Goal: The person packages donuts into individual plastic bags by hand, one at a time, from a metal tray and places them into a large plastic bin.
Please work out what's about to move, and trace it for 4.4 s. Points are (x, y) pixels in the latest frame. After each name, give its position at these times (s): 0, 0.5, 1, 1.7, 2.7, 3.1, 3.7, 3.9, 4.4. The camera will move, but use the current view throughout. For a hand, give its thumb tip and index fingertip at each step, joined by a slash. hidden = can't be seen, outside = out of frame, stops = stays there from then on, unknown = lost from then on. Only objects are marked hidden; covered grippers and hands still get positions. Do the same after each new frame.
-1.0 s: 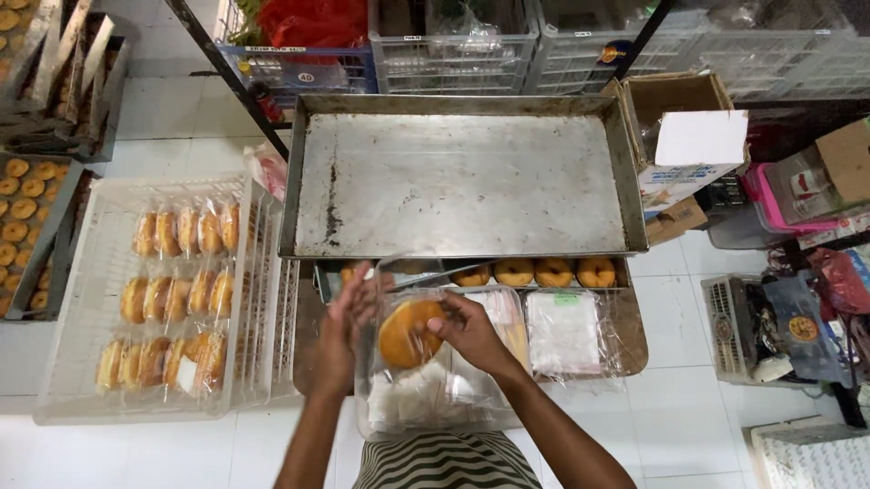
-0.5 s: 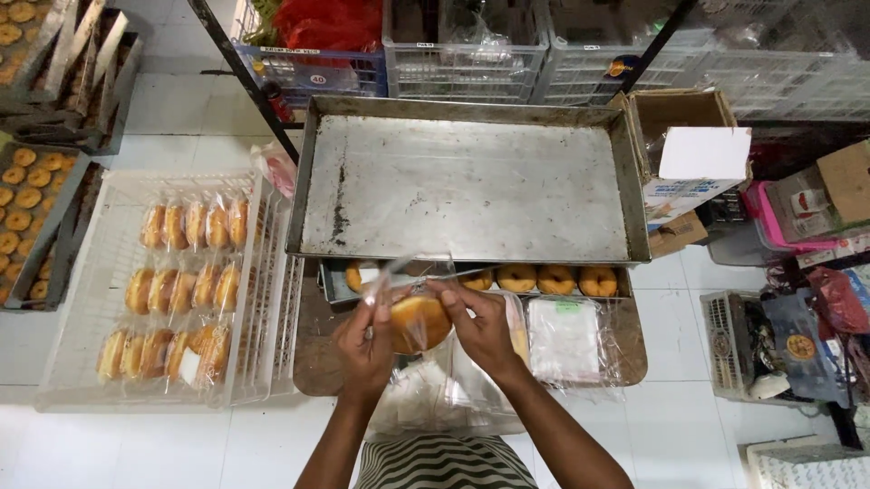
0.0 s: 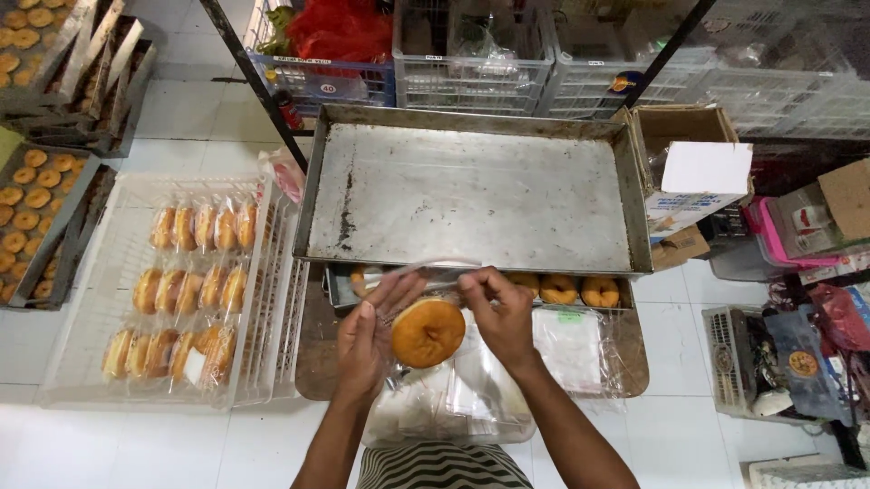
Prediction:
donut in a clear plastic bag: (427, 333) (417, 343) (421, 355) (378, 344) (370, 347) (329, 367) (173, 341) (186, 328) (186, 328)
left hand: (367, 302)/(394, 274) (376, 309)/(401, 281) (368, 324)/(393, 297) (305, 315)/(332, 282) (364, 368)/(349, 321) (321, 390)/(336, 339) (189, 358)/(163, 332) (202, 334)/(165, 316) (428, 324)/(429, 303)
right hand: (466, 278)/(463, 283) (412, 290)/(410, 275) (462, 224)/(461, 227) (404, 309)/(384, 299) (399, 323)/(413, 334) (380, 308)/(373, 321) (404, 341)/(399, 349) (431, 347)/(417, 337) (571, 335)/(562, 335)

